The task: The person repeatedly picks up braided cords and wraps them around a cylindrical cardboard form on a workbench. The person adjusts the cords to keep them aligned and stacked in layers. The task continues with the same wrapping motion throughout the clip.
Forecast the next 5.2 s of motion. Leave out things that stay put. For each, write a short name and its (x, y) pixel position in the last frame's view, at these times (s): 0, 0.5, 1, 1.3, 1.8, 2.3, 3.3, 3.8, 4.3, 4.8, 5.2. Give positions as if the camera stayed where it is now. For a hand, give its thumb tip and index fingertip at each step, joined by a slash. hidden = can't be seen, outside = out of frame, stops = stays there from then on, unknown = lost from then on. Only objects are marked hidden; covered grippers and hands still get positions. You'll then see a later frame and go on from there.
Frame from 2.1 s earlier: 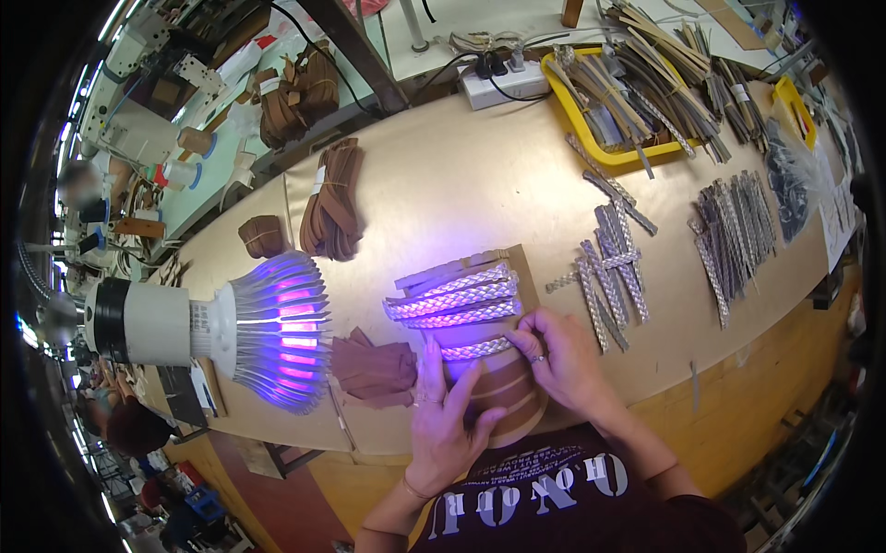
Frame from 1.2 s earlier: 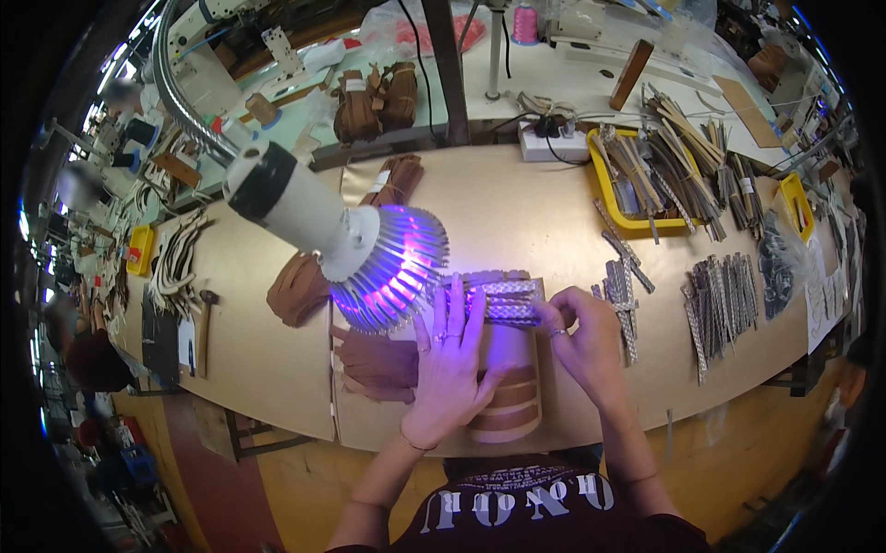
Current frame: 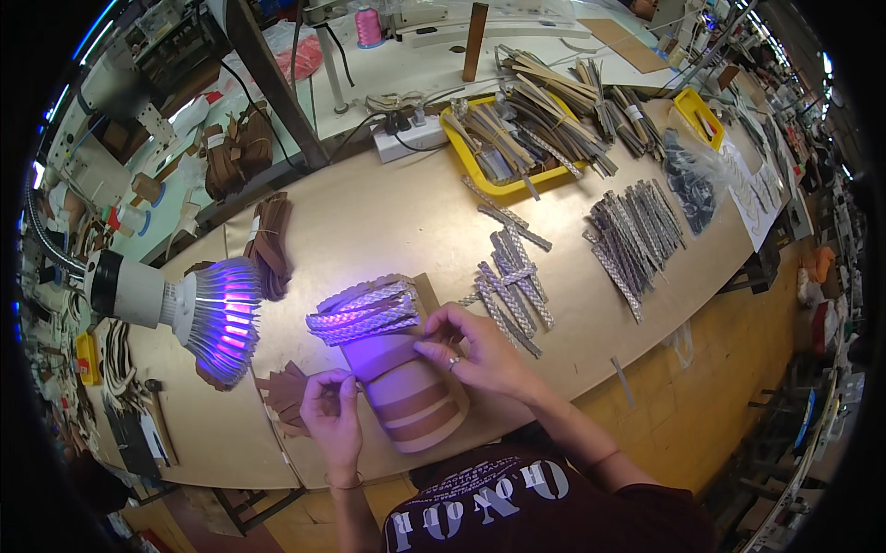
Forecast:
silver braided strip: hidden (533, 298) (543, 306) (546, 312) (547, 317) (545, 307) (549, 297) (569, 283) (442, 367) (393, 379) (388, 383)
silver braided strip: hidden hidden hidden hidden hidden hidden (519, 306) (500, 290) stops
left hand: (349, 381)/(347, 380) (321, 400)/(302, 383) (512, 421)/(514, 398) (553, 359)/(546, 309) (548, 343)/(528, 301) (548, 341)/(530, 310) (508, 321)/(507, 307) (526, 363)/(488, 320) (401, 363)/(398, 324) (362, 381)/(355, 347) (373, 372)/(366, 343)
right hand: (424, 351)/(428, 333) (533, 315)/(544, 309) (553, 318)/(549, 297) (558, 324)/(551, 305) (554, 336)/(552, 316) (561, 319)/(565, 305) (575, 311)/(562, 317) (599, 304)/(582, 318) (537, 354)/(505, 335) (479, 368)/(475, 324) (479, 344)/(476, 315)

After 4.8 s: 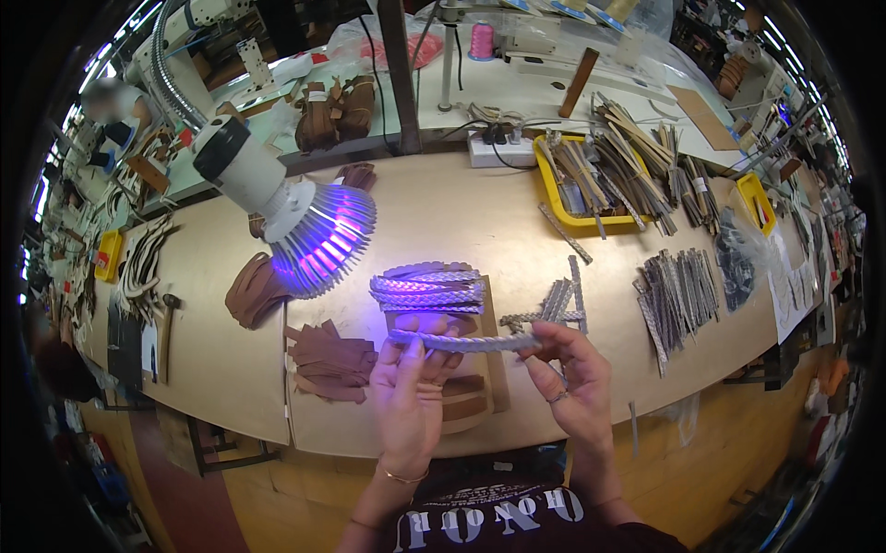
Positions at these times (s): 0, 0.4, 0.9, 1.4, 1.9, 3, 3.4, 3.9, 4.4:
silver braided strip: (464, 343) (455, 344) (383, 306) (596, 256) (600, 287) stops
silver braided strip: (556, 304) (556, 304) (556, 304) (556, 304) (556, 304) (560, 340) (554, 346) (552, 342) (449, 336)
silver braided strip: hidden hidden hidden hidden hidden (547, 343) (526, 349) (534, 366) (540, 359)
left hand: (412, 349)/(415, 317) (427, 344)/(427, 316) (379, 310)/(375, 290) (337, 328)/(339, 309) (425, 379)/(424, 365) (548, 385)/(529, 349) (552, 362)/(552, 347) (553, 369)/(554, 353) (431, 320)/(438, 288)
right hand: (526, 367)/(533, 326) (529, 347)/(533, 320) (474, 311)/(479, 281) (628, 321)/(634, 312) (544, 348)/(563, 334) (567, 378)/(576, 343) (573, 392)/(570, 365) (594, 353)/(594, 342) (533, 374)/(518, 346)

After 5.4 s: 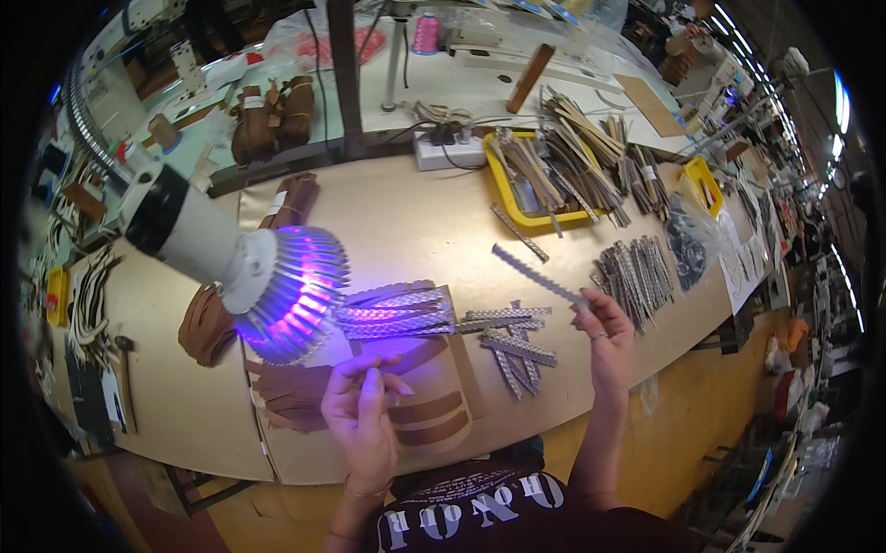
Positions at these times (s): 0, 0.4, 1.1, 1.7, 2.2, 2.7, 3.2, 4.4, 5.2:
silver braided strip: (537, 276) (501, 308) hidden hidden hidden hidden hidden hidden hidden
silver braided strip: (519, 348) (521, 347) (492, 284) (492, 284) (492, 284) (492, 284) (492, 284) hidden hidden
silver braided strip: hidden hidden (498, 358) (507, 359) (513, 363) (575, 328) (508, 354) (422, 331) (404, 352)
silver braided strip: hidden hidden hidden (504, 363) (506, 385) (523, 392) stops
left hand: (370, 373)/(375, 355) (434, 413)/(435, 399) (486, 438)/(484, 427) (520, 415)/(516, 389) (501, 375)/(507, 363) (513, 370)/(490, 334) (505, 361)/(489, 320) (361, 340)/(355, 318) (413, 414)/(402, 394)
right hand: (579, 311)/(580, 290) (530, 358)/(550, 324) (510, 326)/(528, 311) (526, 382)/(519, 380) (542, 385)/(530, 382) (594, 364)/(582, 358) (554, 387)/(534, 372) (462, 341)/(452, 298) (447, 352)/(460, 349)

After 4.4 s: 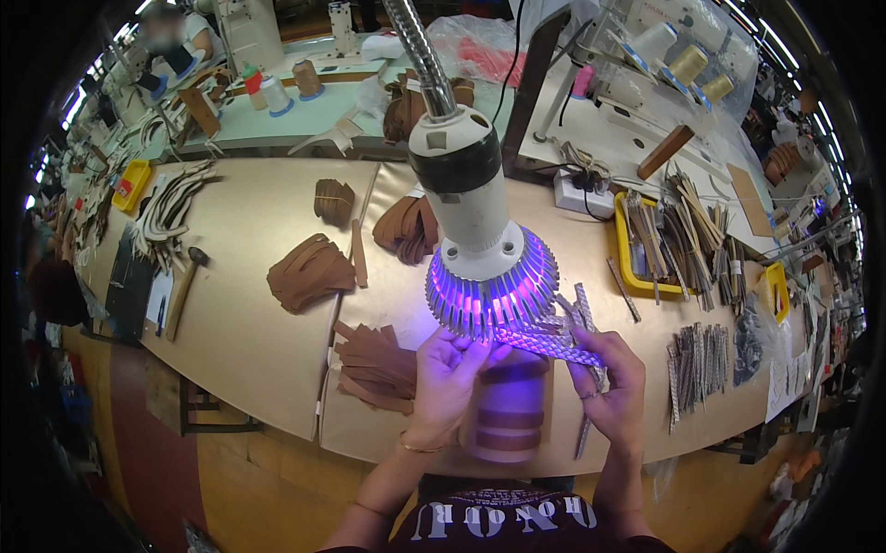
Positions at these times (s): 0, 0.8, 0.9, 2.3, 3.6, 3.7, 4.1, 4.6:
flat brown strip: (514, 373) (514, 373) (514, 373) (504, 380) (513, 398) hidden hidden hidden
silver braided strip: (545, 347) (517, 362) (515, 361) (533, 403) (510, 390) (506, 387) stops
left hand: (482, 339)/(482, 318) (492, 421)/(493, 399) (495, 423)/(494, 400) (490, 400)/(492, 375) (490, 417)/(489, 393) (492, 417)/(491, 395) (498, 423)/(497, 395) (499, 426)/(498, 393)
right hand: (569, 366)/(578, 327) (552, 373)/(561, 373) (547, 378)/(560, 379) (533, 407)/(543, 383) (513, 388)/(529, 391) stops

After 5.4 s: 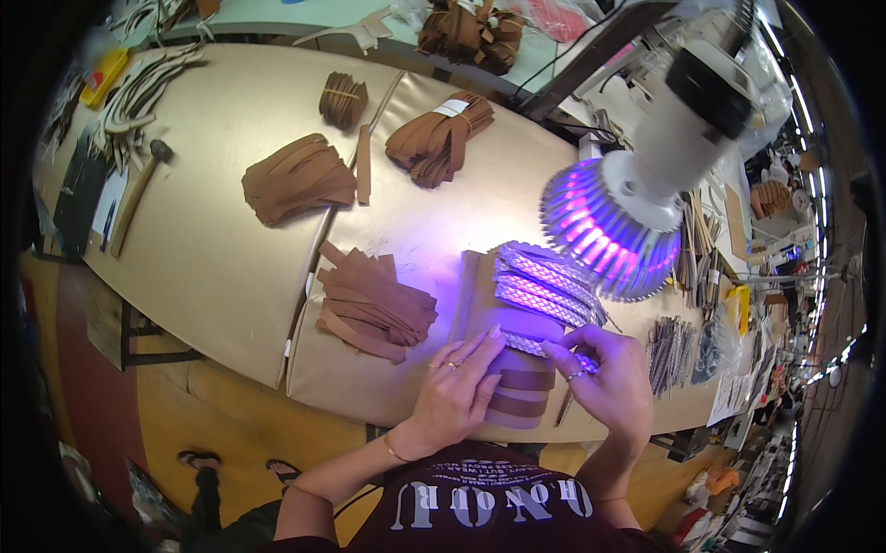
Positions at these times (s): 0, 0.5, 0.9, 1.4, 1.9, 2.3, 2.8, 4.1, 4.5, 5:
silver braided strip: (541, 348) (546, 348) (540, 346) (540, 348) (531, 348) (518, 348) (519, 347) (519, 371) (541, 308) (539, 305)
left hand: (494, 376)/(499, 337) (498, 385)/(506, 348) (500, 391)/(501, 352) (507, 400)/(500, 353) (505, 403)/(490, 355) (502, 407)/(488, 354) (506, 421)/(504, 344) (502, 405)/(485, 337) (490, 372)/(491, 340) (479, 375)/(469, 364)
right hand: (549, 348)/(565, 349) (552, 340)/(557, 341) (547, 339)/(557, 336) (572, 338)/(590, 333) (561, 342)/(585, 339) (549, 342)/(570, 349) (557, 341)/(546, 354) (561, 363)/(555, 373) (583, 299)/(583, 321) (529, 388)/(542, 376)

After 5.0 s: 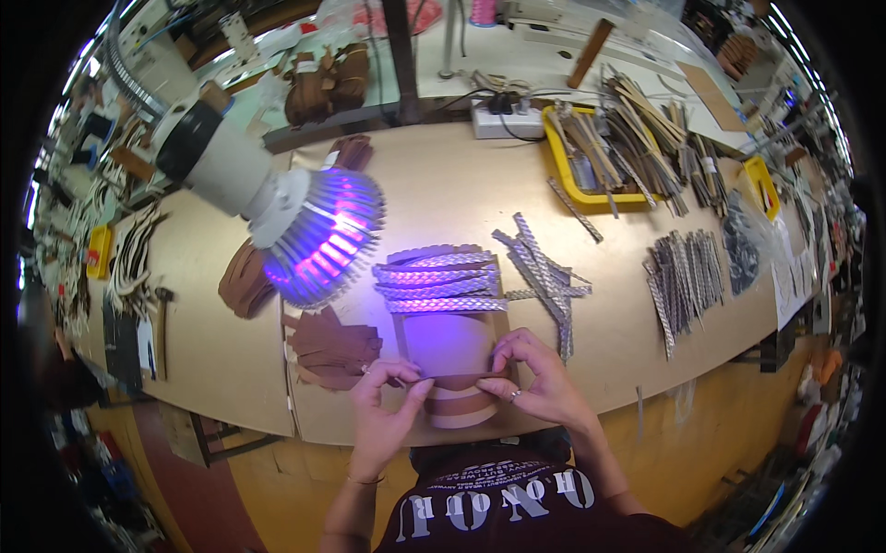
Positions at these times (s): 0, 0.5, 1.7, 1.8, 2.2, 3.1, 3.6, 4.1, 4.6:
flat brown strip: (457, 382) (449, 346) stops
silver braided strip: (561, 376) (563, 370) (558, 364) (556, 361) (473, 321) (430, 319) (478, 256) (460, 359) (466, 351)
left hand: (426, 383)/(412, 376) (378, 352)/(361, 331) (503, 454)/(511, 458) (499, 449)/(505, 451) (419, 384)/(423, 377) (380, 296)/(358, 256) (423, 324)/(416, 296) (415, 374)/(410, 351) (454, 394)/(438, 363)
right hand: (482, 383)/(497, 365) (548, 348)/(564, 335) (546, 384)/(562, 367) (550, 388)/(562, 369) (495, 364)/(499, 334) (445, 321)/(438, 313) (471, 282)/(495, 242) (488, 360)/(509, 360) (460, 345)/(490, 362)

